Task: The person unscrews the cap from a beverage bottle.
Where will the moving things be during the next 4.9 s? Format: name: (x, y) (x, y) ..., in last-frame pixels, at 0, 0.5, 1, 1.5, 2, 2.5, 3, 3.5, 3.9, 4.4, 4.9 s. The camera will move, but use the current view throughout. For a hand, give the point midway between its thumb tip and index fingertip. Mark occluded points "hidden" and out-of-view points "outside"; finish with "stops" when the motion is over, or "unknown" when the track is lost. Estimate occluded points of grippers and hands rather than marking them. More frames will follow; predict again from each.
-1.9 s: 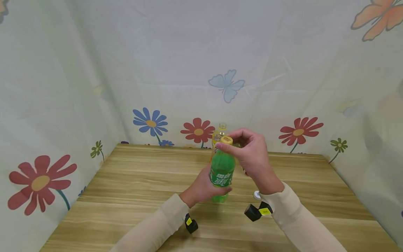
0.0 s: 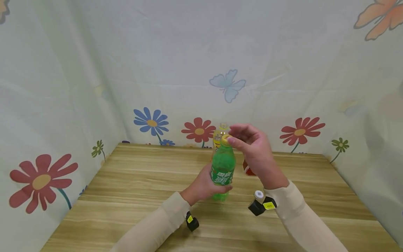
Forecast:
right hand: (231, 134) (229, 139) (227, 141) (226, 141) stops

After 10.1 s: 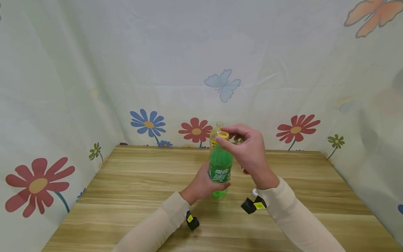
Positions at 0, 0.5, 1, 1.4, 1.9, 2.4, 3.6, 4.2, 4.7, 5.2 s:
green Sprite bottle: (220, 167) (220, 167) (219, 167) (218, 167) (216, 166) (208, 162) (185, 147) stops
orange-yellow bottle cap: (223, 135) (222, 135) (222, 136) (222, 136) (219, 134) (216, 133) (197, 159) (186, 172) (184, 180) (183, 185)
left hand: (231, 171) (231, 172) (230, 172) (229, 171) (227, 171) (219, 167) (194, 150) stops
right hand: (221, 135) (222, 135) (221, 135) (222, 136) (219, 134) (217, 134) (198, 159) (188, 173) (186, 182) (185, 186)

